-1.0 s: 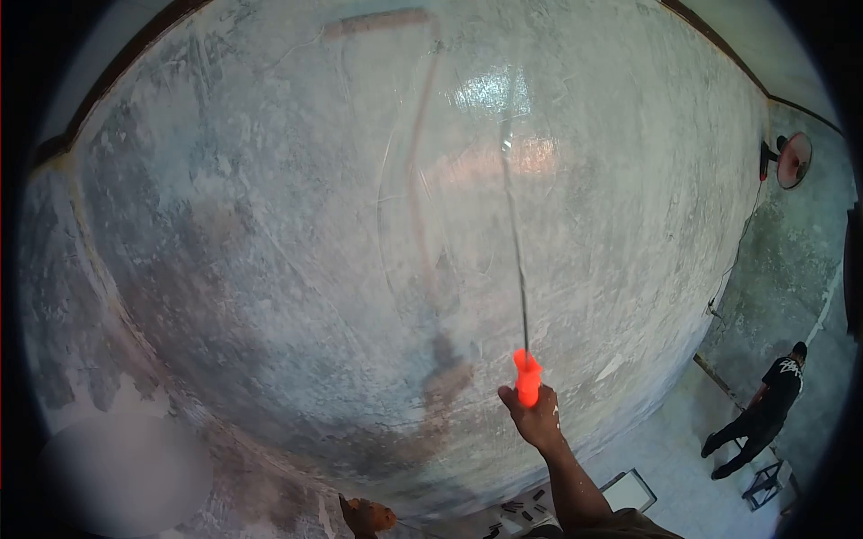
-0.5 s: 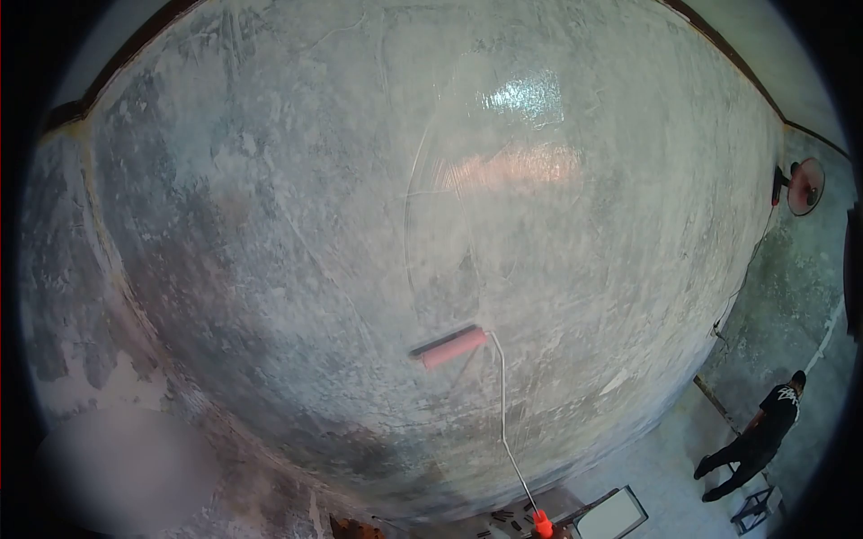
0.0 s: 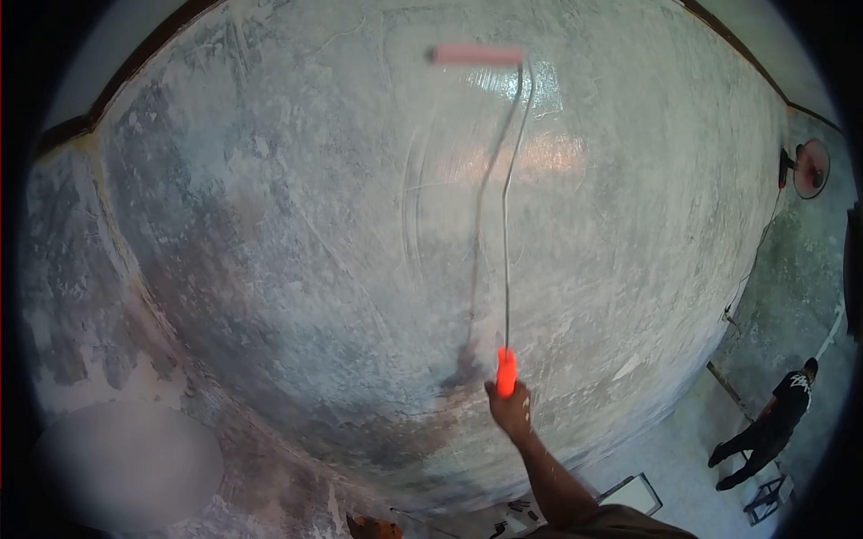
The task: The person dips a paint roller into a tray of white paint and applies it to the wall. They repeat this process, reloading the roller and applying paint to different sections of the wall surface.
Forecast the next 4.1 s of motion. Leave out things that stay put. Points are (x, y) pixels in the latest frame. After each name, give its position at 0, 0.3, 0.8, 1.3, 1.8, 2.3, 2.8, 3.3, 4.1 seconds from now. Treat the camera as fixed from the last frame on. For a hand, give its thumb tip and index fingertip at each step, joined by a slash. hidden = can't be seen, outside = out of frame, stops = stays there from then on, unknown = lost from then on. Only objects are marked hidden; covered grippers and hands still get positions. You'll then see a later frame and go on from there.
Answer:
long paint roller with orange handle: (506, 202) (520, 204) (488, 306) (525, 422) (481, 138) (513, 191) (534, 231) (489, 306) (466, 402)
left hand: (374, 520)/(364, 522) (355, 518)/(366, 523) (351, 521)/(365, 526) (360, 527)/(371, 531) (370, 514)/(380, 515) unknown
right hand: (491, 383)/(498, 388) (514, 385)/(521, 391) (524, 442)/(529, 441) (536, 493)/(538, 491) (517, 329)/(522, 334) unknown

